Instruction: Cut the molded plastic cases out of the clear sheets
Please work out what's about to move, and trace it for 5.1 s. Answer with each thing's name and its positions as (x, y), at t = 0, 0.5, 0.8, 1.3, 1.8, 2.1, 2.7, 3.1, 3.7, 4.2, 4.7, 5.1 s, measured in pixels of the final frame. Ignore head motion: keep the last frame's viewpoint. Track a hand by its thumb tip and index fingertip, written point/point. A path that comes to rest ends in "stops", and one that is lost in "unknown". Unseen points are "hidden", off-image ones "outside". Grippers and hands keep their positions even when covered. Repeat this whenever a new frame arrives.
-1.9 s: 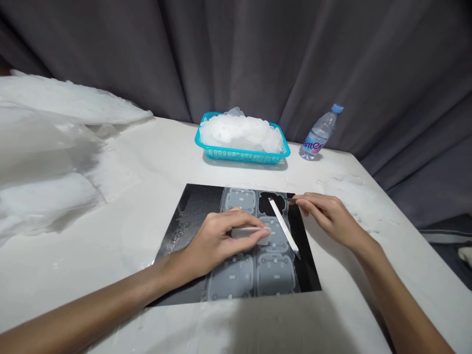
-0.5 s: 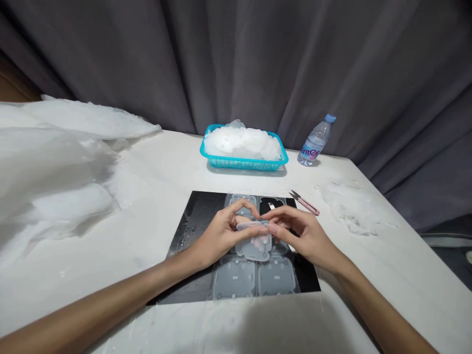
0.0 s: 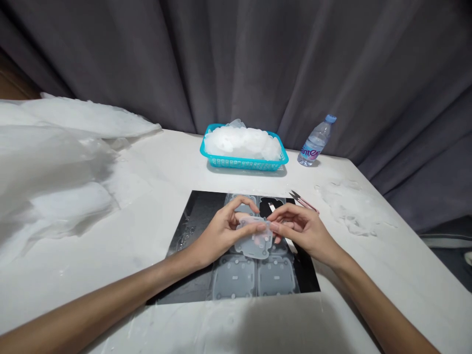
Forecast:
white craft knife: (283, 229) (283, 229) (283, 229) (283, 229) (283, 229) (283, 229) (283, 229) (283, 229) (283, 229) (283, 229) (287, 228) (295, 218)
translucent plastic case: (254, 238) (258, 231) (259, 229) (262, 227) (265, 232) (258, 238) (262, 241) (263, 232) (263, 233) (249, 207) (230, 118) hidden
left hand: (265, 227)/(255, 214) (267, 234)/(255, 215) (263, 224)/(260, 225) (254, 229)/(262, 229) (260, 228)/(260, 228) (262, 235)/(264, 234) (262, 242)/(261, 241) (262, 236)/(259, 236) (255, 237)/(267, 234) (250, 205)/(241, 216) (242, 119)/(234, 118) (241, 236)/(240, 213)
right hand: (271, 226)/(269, 222) (268, 224)/(262, 211) (273, 220)/(271, 219) (280, 225)/(279, 226) (278, 225)/(275, 227) (271, 230)/(266, 229) (274, 239)/(275, 244) (273, 232)/(272, 228) (274, 234)/(278, 239) (273, 213)/(277, 207) (289, 227)/(275, 211) (292, 216)/(292, 214)

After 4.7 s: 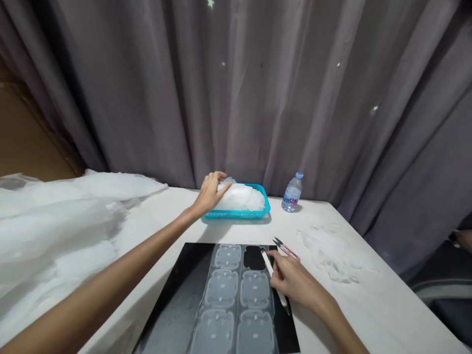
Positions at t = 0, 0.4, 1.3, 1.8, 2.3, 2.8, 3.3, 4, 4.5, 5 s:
white craft knife: (274, 277) (266, 269) (205, 287) (205, 292) (199, 298) (210, 295) (216, 294) (244, 267) (233, 280) (228, 289)
translucent plastic case: (228, 257) (228, 257) (228, 257) (228, 257) (228, 257) (228, 257) (228, 257) (246, 245) (224, 270) (226, 276)
left hand: (235, 184)/(230, 183) (231, 287)/(233, 263) (232, 313)/(230, 270) (233, 314)/(229, 266) (232, 313)/(229, 267) (231, 314)/(229, 264) (224, 273)/(213, 269) (220, 262)/(211, 272) (224, 266)/(233, 271) (227, 271)/(234, 275)
right hand: (277, 277)/(265, 260) (276, 265)/(277, 262) (229, 283)/(229, 282) (230, 284)/(229, 287) (229, 285)/(225, 290) (233, 285)/(231, 288) (229, 280)/(220, 272) (254, 245)/(249, 244) (258, 250)/(242, 250) (238, 270)/(239, 272)

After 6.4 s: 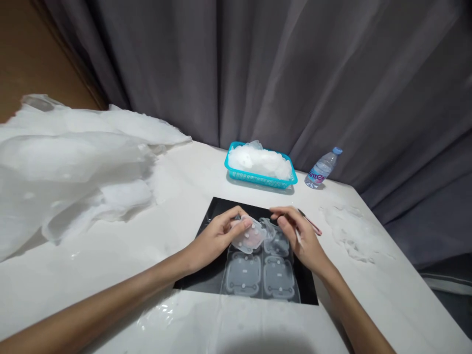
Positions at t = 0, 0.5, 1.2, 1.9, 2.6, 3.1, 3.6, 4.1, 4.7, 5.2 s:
white craft knife: (298, 235) (294, 260) (295, 257) (290, 266) (296, 269) (293, 267) (290, 272) (291, 266) (296, 259) (294, 260)
translucent plastic case: (248, 235) (258, 234) (258, 238) (254, 249) (258, 243) (256, 244) (254, 248) (254, 248) (258, 239) (255, 241)
left hand: (252, 220)/(249, 228) (252, 226)/(254, 231) (256, 234)/(253, 231) (253, 241)/(257, 244) (254, 245)/(253, 243) (256, 244)/(259, 243) (253, 247)/(257, 241) (255, 243)/(260, 243) (254, 244)/(253, 245) (254, 241)/(250, 245)
right hand: (277, 218)/(271, 214) (271, 233)/(271, 234) (274, 231)/(274, 227) (266, 240)/(265, 239) (275, 237)/(275, 235) (265, 238)/(263, 240) (267, 243)/(263, 240) (266, 239)/(262, 234) (268, 238)/(268, 222) (268, 237)/(267, 239)

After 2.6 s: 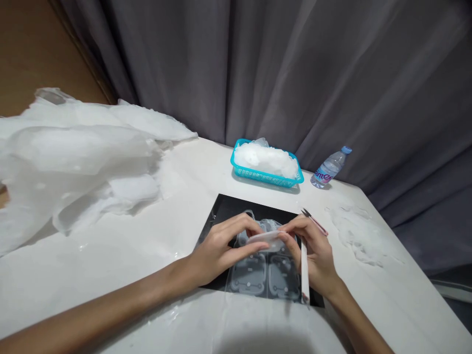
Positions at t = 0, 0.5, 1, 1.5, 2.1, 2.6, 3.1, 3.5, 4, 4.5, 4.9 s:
white craft knife: (305, 269) (302, 267) (298, 272) (300, 266) (305, 259) (302, 260) (303, 186) (304, 152) (312, 247) (308, 253) (315, 257)
clear molded plastic sheet: (267, 262) (267, 262) (267, 262) (267, 262) (267, 262) (267, 262) (267, 262) (267, 262) (265, 273) (263, 276) (263, 276)
translucent plastic case: (265, 241) (263, 241) (261, 246) (262, 245) (266, 237) (262, 239) (294, 176) hidden hidden hidden hidden
left hand: (262, 243)/(260, 240) (264, 242)/(266, 241) (260, 244)/(264, 239) (262, 240)/(268, 241) (261, 242)/(259, 243) (261, 239)/(256, 243) (261, 260)/(261, 233) (256, 254)/(253, 215) (270, 254)/(275, 231) (276, 265)/(277, 228) (276, 265)/(276, 229)
right hand: (282, 235)/(283, 234) (273, 236)/(271, 238) (274, 241)/(270, 238) (273, 237)/(270, 232) (276, 237)/(276, 220) (275, 235)/(274, 237) (304, 172)/(302, 175) (302, 148)/(295, 158) (285, 243)/(286, 244) (286, 247)/(281, 248) (295, 250)/(287, 252)

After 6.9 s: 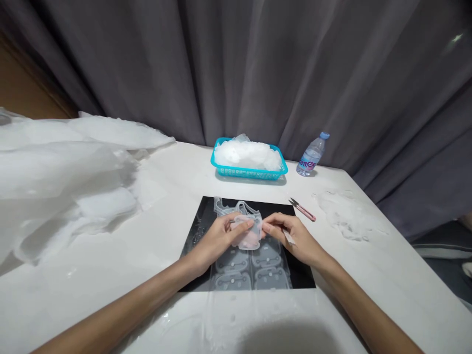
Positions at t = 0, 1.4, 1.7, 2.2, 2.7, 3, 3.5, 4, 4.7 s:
white craft knife: (288, 236) (269, 222) (299, 229) (290, 252) (296, 241) (296, 234) (296, 231) (295, 219) (280, 198)
translucent plastic case: (247, 232) (257, 251) (252, 235) (252, 233) (251, 233) (252, 230) (253, 230) (254, 216) (216, 199)
left hand: (256, 223)/(253, 228) (256, 253)/(259, 260) (252, 229)/(250, 237) (251, 233)/(257, 235) (255, 230)/(260, 228) (249, 222)/(260, 230) (254, 232)/(263, 229) (240, 231)/(247, 232) (230, 207)/(234, 216)
right hand: (261, 227)/(259, 235) (274, 218)/(272, 221) (275, 218)/(272, 215) (268, 235)/(266, 236) (269, 227)/(265, 224) (269, 222)/(268, 225) (271, 220)/(270, 222) (272, 205)/(272, 207) (250, 185)/(248, 188)

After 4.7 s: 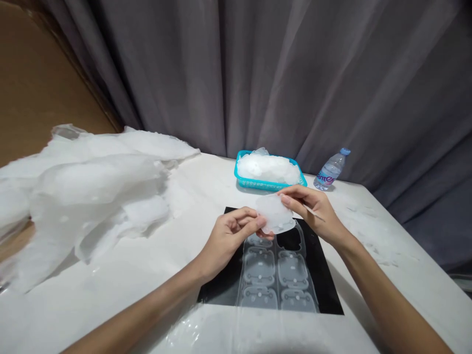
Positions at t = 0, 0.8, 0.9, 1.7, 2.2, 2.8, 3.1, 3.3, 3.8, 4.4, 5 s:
white craft knife: (313, 212) (312, 211) (307, 204) (301, 249) (288, 258) (292, 259) (285, 267) (293, 270) (326, 232) (295, 244) (294, 230)
clear molded plastic sheet: (278, 285) (278, 285) (278, 285) (280, 285) (280, 284) (280, 284) (280, 284) (279, 279) (277, 272) stops
translucent plastic case: (275, 213) (274, 210) (277, 199) hidden hidden hidden hidden hidden hidden hidden hidden
translucent plastic case: (258, 239) (258, 239) (258, 239) (258, 239) (258, 239) (258, 239) (258, 239) (262, 228) (284, 211) (266, 249) (261, 238)
left hand: (265, 219)/(267, 227) (265, 226)/(266, 231) (264, 233)/(266, 236) (260, 261)/(264, 236) (260, 261)/(263, 237) (261, 261)/(264, 234) (264, 252)/(251, 229) (265, 244)/(248, 250) (263, 234)/(246, 240) (272, 238)/(263, 244) (266, 227)/(257, 235)
right hand: (283, 198)/(279, 200) (285, 201)/(279, 194) (286, 188)/(281, 184) (270, 245)/(271, 246) (266, 250)/(264, 254) (269, 253)/(268, 255) (266, 249)/(258, 240) (268, 248)/(259, 242) (298, 212)/(291, 211) (279, 225)/(269, 233) (281, 215)/(279, 220)

